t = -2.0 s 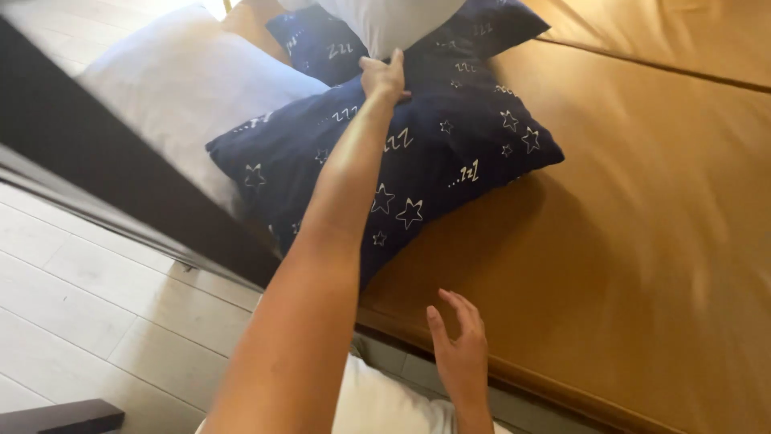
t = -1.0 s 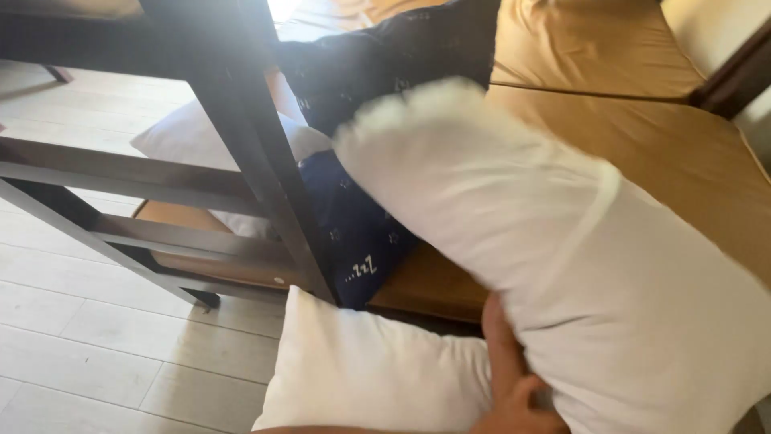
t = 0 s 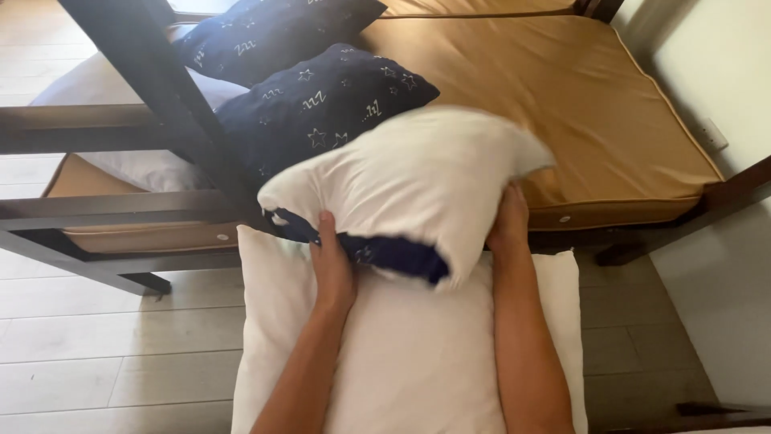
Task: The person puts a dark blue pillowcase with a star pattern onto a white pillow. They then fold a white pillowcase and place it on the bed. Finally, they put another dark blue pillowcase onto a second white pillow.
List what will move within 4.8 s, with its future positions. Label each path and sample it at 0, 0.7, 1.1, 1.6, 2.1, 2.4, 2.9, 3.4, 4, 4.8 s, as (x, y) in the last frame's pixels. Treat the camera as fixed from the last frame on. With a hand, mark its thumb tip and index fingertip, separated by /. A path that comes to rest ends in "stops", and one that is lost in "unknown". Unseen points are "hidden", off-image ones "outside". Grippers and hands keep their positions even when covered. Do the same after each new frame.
white pillowcase: (404, 181) (404, 183) (417, 192) (426, 226) (409, 200) (414, 196) (416, 176) (407, 178) (405, 189) (406, 209)
navy star-patterned pillow: (392, 256) (399, 260) (412, 265) (435, 320) (365, 276) (384, 270) (351, 233) (346, 244) (406, 289) (455, 304)
left hand: (329, 202)/(328, 211) (308, 226)/(292, 216) (320, 208)/(307, 198) (309, 256)/(340, 248) (265, 201)/(283, 213) (384, 291)/(372, 281) (454, 270)/(412, 190) (459, 276)/(432, 220) (473, 359)/(476, 317) (336, 250)/(361, 251)
right hand: (519, 173)/(532, 164) (454, 214)/(448, 218) (478, 221)/(471, 222) (504, 263)/(510, 259) (461, 303)/(461, 265) (487, 266)/(471, 250) (452, 286)/(478, 262) (448, 259)/(454, 257) (508, 213)/(501, 217) (354, 327)/(373, 260)

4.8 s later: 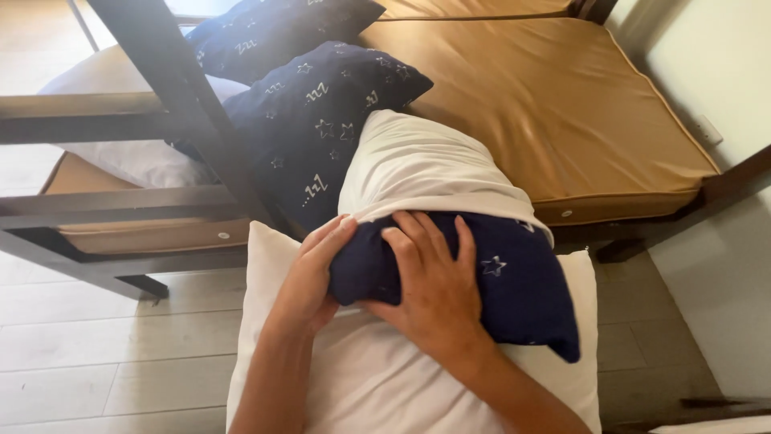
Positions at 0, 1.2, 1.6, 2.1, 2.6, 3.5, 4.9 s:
white pillowcase: (422, 171) (383, 162) (389, 162) (379, 129) (368, 156) (388, 197) (441, 164)
navy star-patterned pillow: (464, 275) (406, 315) (374, 314) (356, 295) (388, 288) (599, 242) hidden
left hand: (348, 224)/(371, 225) (443, 263)/(424, 226) (443, 242)/(442, 214) (430, 184)/(435, 160) (302, 221)/(313, 229) (408, 289)/(411, 277) (419, 181)/(406, 196)
right hand: (365, 301)/(384, 232) (344, 395)/(342, 390) (443, 309)/(460, 277) (434, 326)/(442, 310) (481, 309)/(513, 254) (670, 137)/(678, 109) unknown

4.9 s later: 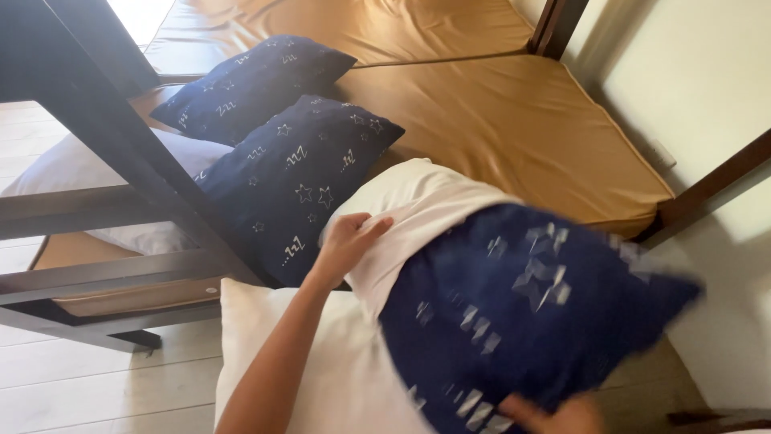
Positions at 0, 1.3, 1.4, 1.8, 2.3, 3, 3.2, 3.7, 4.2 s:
white pillowcase: (410, 211) (365, 225) (362, 241) (390, 238) (386, 237) (366, 207) (352, 239) (347, 239) (337, 258)
navy star-patterned pillow: hidden (462, 341) (472, 346) (504, 328) (527, 286) (492, 320) (491, 339) (474, 337) (455, 371)
left hand: (389, 228)/(379, 243) (350, 159)/(353, 153) (334, 184)/(338, 176) (358, 297)/(364, 295) (387, 297)/(395, 296) (297, 211)/(296, 231) (339, 257)/(322, 248) (375, 266)/(350, 263) (411, 201)/(398, 181)

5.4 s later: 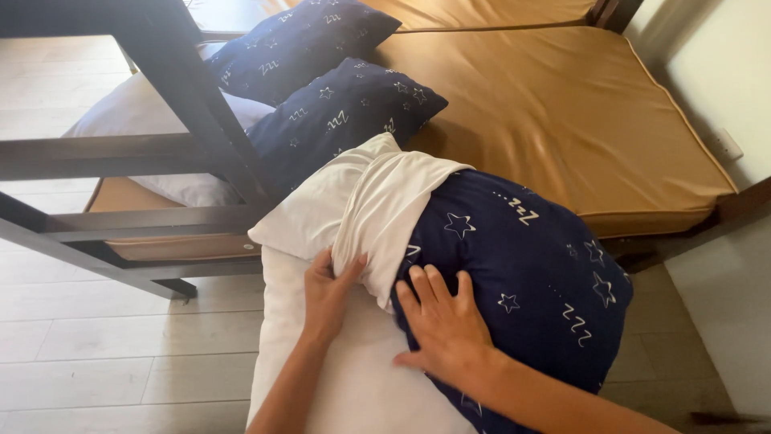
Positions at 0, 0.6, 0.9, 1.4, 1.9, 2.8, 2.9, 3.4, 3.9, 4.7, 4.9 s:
white pillowcase: (361, 207) (320, 212) (316, 219) (321, 157) (349, 248) (309, 244) (290, 250) (290, 254) (276, 285) (242, 271) (210, 267)
navy star-patterned pillow: (512, 283) (477, 302) (469, 297) (493, 258) (521, 288) (499, 282) (483, 286) (472, 278) (453, 315) (440, 307) (437, 292)
left hand: (362, 262)/(357, 247) (204, 195)/(221, 225) (269, 225)/(261, 238) (241, 240)/(229, 236) (351, 244)/(326, 232) (196, 259)/(231, 258) (183, 263)/(200, 269) (257, 298)/(247, 301) (206, 324)/(224, 334) (209, 172)/(220, 173) (100, 207)/(117, 199)
right hand: (394, 356)/(406, 279) (440, 412)/(450, 408) (477, 270)/(482, 260) (520, 190)/(542, 167) (434, 358)/(423, 350) (467, 360)/(463, 329) (469, 374)/(465, 345) (492, 377)/(487, 325) (371, 272)/(381, 211) (416, 317)/(441, 231) (460, 278)/(483, 234)

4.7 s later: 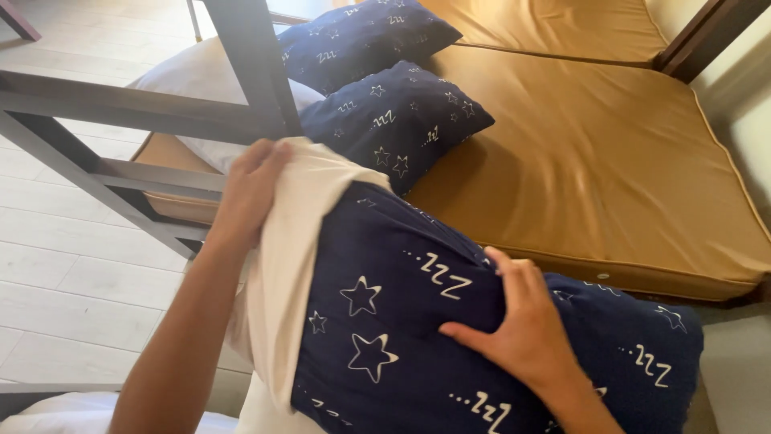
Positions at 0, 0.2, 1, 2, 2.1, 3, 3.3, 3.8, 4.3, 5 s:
white pillowcase: (289, 247) (260, 237) (351, 299) (410, 327) (412, 334) (498, 345) (455, 343) (421, 300) (461, 278) (470, 303)
navy star-patterned pillow: (470, 325) (467, 310) (572, 147) (534, 166) stops
left hand: (282, 149)/(289, 152) (181, 161)/(194, 157) (372, 298)/(382, 296) (334, 324)/(333, 310) (344, 344)/(339, 324) (337, 310)/(352, 300) (351, 308)/(382, 305) (310, 240)/(342, 243) (271, 277)/(224, 253) (340, 270)/(356, 226)
right hand: (445, 329)/(488, 251) (495, 302)/(526, 263) (659, 122)/(671, 118) (526, 288)/(507, 278) (518, 306)/(529, 284) (724, 353)/(727, 342) (532, 361)/(564, 306) (550, 282)/(549, 268) outside (451, 408)/(452, 389)

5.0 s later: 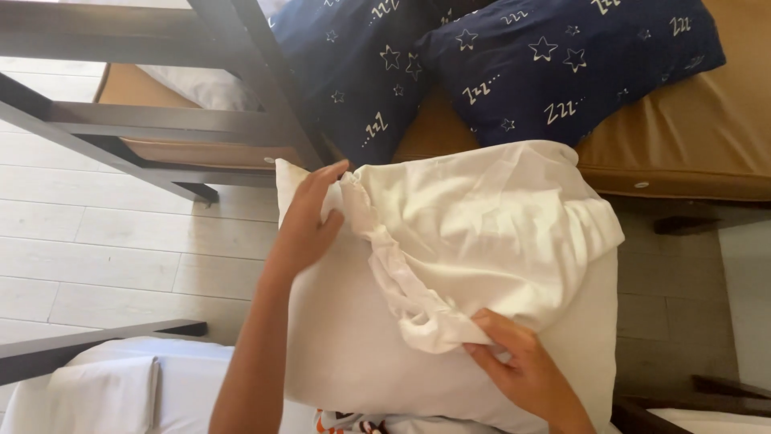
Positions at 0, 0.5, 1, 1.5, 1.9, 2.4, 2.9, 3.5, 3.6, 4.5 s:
white pillowcase: (482, 241) (485, 244) (471, 251) (468, 251) (474, 258) (474, 252) (439, 241) (458, 247) stops
left hand: (334, 217)/(345, 166) (342, 210)/(359, 217) (290, 237)/(278, 233) (303, 278)/(297, 265) (304, 265)/(306, 250) (336, 263)/(344, 255) (385, 322)/(378, 299) (460, 339)/(458, 332) (463, 340)/(464, 333) (472, 338)/(469, 324)
right hand: (466, 348)/(466, 330) (613, 346)/(604, 347) (610, 340)/(597, 338) (586, 330)/(569, 331) (561, 335)/(555, 340) (606, 302)/(613, 287) (450, 312)/(452, 301) (475, 358)/(485, 332) (468, 354)/(480, 332) (476, 361)/(497, 342)

